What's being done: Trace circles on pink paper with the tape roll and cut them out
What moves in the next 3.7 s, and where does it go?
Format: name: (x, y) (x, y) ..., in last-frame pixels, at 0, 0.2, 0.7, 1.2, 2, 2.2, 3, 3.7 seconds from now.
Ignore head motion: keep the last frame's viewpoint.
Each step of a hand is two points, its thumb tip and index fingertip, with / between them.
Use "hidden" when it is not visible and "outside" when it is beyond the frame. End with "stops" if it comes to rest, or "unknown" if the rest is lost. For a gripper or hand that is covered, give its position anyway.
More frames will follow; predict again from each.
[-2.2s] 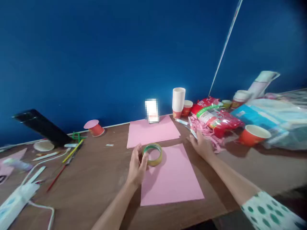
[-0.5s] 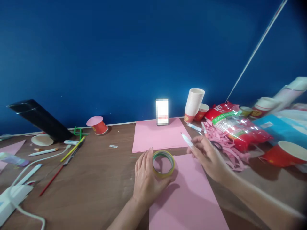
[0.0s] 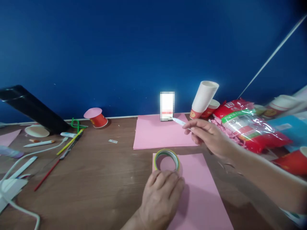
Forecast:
yellow tape roll: (167, 163) (166, 164) (157, 170) (160, 168) (167, 163) stops
white marker pen: (181, 123) (175, 131) (141, 158) (141, 158) (190, 167) stops
left hand: (176, 187)/(184, 181) (179, 189)/(184, 177) (168, 179)/(170, 173) (168, 179)/(169, 177) (165, 178)/(171, 172) (165, 178)/(171, 171) (166, 178)/(172, 172) (167, 178)/(171, 178)
right hand: (191, 127)/(184, 127) (175, 147)/(169, 127) (138, 163)/(142, 164) (137, 162)/(142, 163) (189, 172)/(182, 170) unknown

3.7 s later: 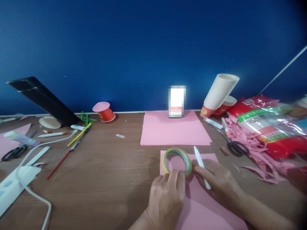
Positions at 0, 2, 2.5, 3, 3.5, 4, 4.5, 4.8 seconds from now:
white marker pen: (202, 167) (198, 160) (199, 160) (202, 166) (204, 165) (205, 165) (213, 164) (215, 158)
right hand: (200, 172)/(193, 171) (201, 168)/(199, 170) (202, 167)/(199, 170) (204, 173)/(200, 174) (207, 173)/(199, 172) (205, 173)/(198, 171) (214, 173)/(200, 163) (211, 161)/(200, 147)

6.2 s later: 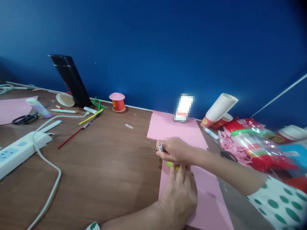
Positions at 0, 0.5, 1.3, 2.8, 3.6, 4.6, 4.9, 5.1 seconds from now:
yellow tape roll: (174, 165) (174, 165) (175, 161) (178, 157) (179, 156) (180, 155) (181, 156) (188, 158)
white marker pen: (161, 148) (160, 150) (159, 143) (182, 136) (198, 144) (210, 170) (221, 163) (222, 160)
left hand: (192, 183)/(192, 172) (192, 183)/(192, 172) (195, 185)/(191, 172) (198, 188)/(193, 173) (197, 189)/(194, 173) (197, 190)/(189, 181) (198, 190)/(190, 184) (197, 187)/(201, 172)
right hand: (158, 152)/(160, 152) (158, 155)/(160, 154) (157, 147)/(158, 144) (181, 134)/(182, 140) (198, 142)/(197, 148) (210, 171)/(207, 171) (225, 162)/(221, 168) (226, 156)/(221, 163)

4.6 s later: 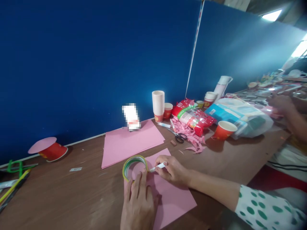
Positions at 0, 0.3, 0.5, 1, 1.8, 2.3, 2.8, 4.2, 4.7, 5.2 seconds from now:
white marker pen: (158, 167) (165, 155) (168, 150) (168, 150) (140, 217) (132, 208) (132, 205) (138, 203) (149, 195) (157, 184)
left hand: (157, 192)/(151, 187) (157, 191)/(152, 189) (152, 192)/(151, 175) (138, 188)/(145, 156) (138, 185)/(145, 162) stops
right hand: (158, 168)/(157, 169) (166, 152)/(166, 158) (169, 145)/(169, 152) (169, 145)/(169, 156) (145, 229)/(139, 220) (131, 227)/(129, 208) (131, 218)/(130, 201) (139, 210)/(137, 201) (153, 194)/(147, 195) (162, 186)/(153, 185)

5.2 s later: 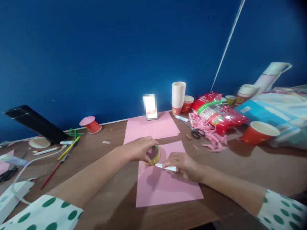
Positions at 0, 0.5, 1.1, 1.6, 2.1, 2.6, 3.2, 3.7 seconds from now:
yellow tape roll: (152, 155) (152, 155) (152, 155) (152, 155) (145, 138) (179, 157) (177, 154) (177, 154)
white marker pen: (166, 167) (169, 164) (173, 158) (176, 148) (189, 132) (199, 126) (193, 128) (191, 128)
pink paper sheet: (167, 174) (167, 174) (167, 174) (167, 174) (167, 174) (167, 174) (170, 173) (155, 182)
left hand: (150, 164)/(159, 148) (149, 163)/(160, 147) (150, 163)/(160, 147) (150, 163)/(160, 147) (146, 145)/(149, 126) (188, 163)/(184, 137) (187, 220)/(185, 182) (161, 224)/(164, 193)
right hand: (171, 170)/(163, 167) (172, 168)/(165, 164) (172, 160)/(169, 158) (177, 147)/(175, 147) (191, 129)/(188, 132) (200, 121)/(197, 128) (192, 125)/(192, 129) (191, 126)/(189, 128)

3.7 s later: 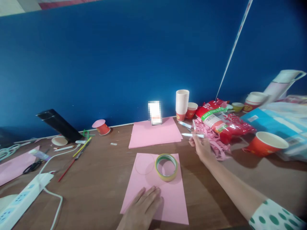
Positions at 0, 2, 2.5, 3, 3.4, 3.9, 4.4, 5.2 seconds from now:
white marker pen: (193, 135) (183, 148) (182, 149) (183, 149) (182, 147) stops
right hand: (193, 133)/(191, 135) (179, 155)/(174, 152) (180, 151)/(176, 153) (181, 155)/(178, 156) stops

